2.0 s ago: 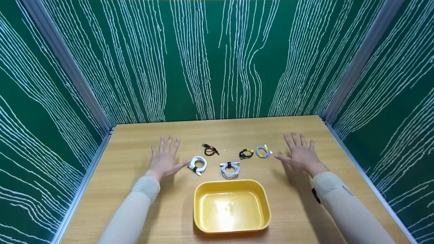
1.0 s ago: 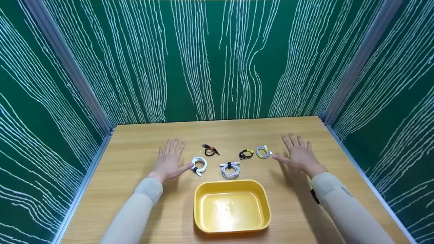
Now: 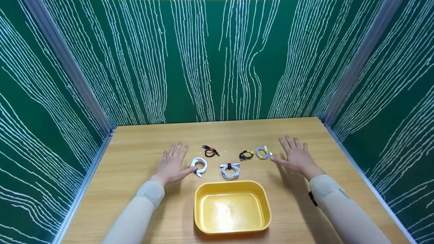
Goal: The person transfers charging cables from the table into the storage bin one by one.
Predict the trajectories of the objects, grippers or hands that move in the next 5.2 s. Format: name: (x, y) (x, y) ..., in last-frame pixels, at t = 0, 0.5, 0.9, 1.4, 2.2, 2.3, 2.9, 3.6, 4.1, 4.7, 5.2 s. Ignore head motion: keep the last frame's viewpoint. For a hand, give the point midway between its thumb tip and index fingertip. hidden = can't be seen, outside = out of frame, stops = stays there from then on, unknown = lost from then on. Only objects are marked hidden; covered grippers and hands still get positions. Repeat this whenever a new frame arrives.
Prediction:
left hand: (202, 154) (202, 157) (203, 157) (206, 159) (209, 165) (209, 166) (212, 169) (217, 175) (219, 178) (219, 181) (219, 183)

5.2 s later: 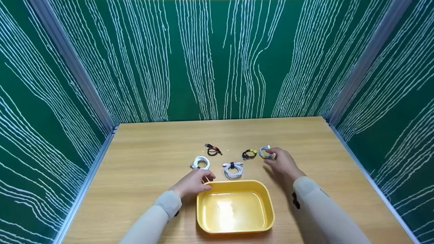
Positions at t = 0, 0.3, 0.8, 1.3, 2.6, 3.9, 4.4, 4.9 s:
coiled white cable with yellow tie: (266, 152) (266, 152) (266, 152) (266, 152) (266, 153) (263, 152) (260, 153) (254, 156)
right hand: (274, 154) (273, 154) (273, 154) (271, 155) (272, 157) (271, 157) (269, 159) (264, 162)

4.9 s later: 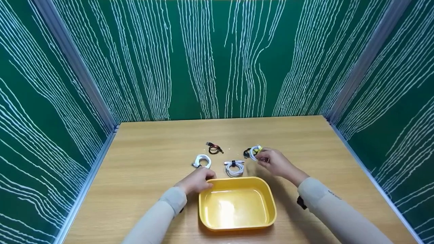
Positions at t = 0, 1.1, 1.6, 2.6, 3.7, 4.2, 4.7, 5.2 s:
coiled white cable with yellow tie: (256, 153) (244, 159) (238, 164) (228, 180) (220, 201) (217, 209) (213, 216) (213, 218)
right hand: (265, 160) (254, 167) (248, 172) (239, 188) (234, 208) (231, 215) (230, 221) (231, 224)

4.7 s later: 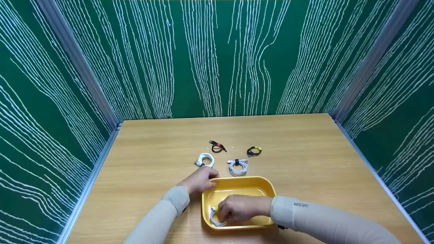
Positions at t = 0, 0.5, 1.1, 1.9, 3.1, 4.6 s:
right hand: (234, 221) (235, 224) (233, 223) (233, 211) (236, 184) (245, 166)

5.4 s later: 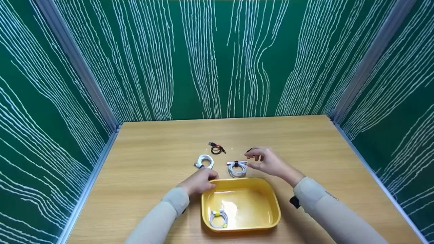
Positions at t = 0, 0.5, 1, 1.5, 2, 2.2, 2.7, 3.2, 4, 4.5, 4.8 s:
right hand: (254, 160) (258, 158) (261, 159) (263, 158) (262, 155) (262, 154) (262, 154) (261, 154) (262, 157) (262, 154) (265, 152)

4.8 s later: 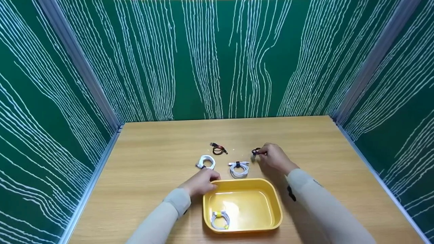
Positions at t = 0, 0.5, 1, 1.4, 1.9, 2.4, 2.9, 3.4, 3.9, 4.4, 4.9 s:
coiled black cable with yellow tie: (258, 152) (260, 150) (260, 150) (258, 150) (253, 154) (251, 156) (248, 159) (244, 163) (242, 166) (238, 171) (235, 177)
right hand: (267, 153) (269, 152) (270, 152) (267, 153) (264, 156) (262, 159) (259, 162) (257, 166) (253, 170) (250, 175) (247, 180)

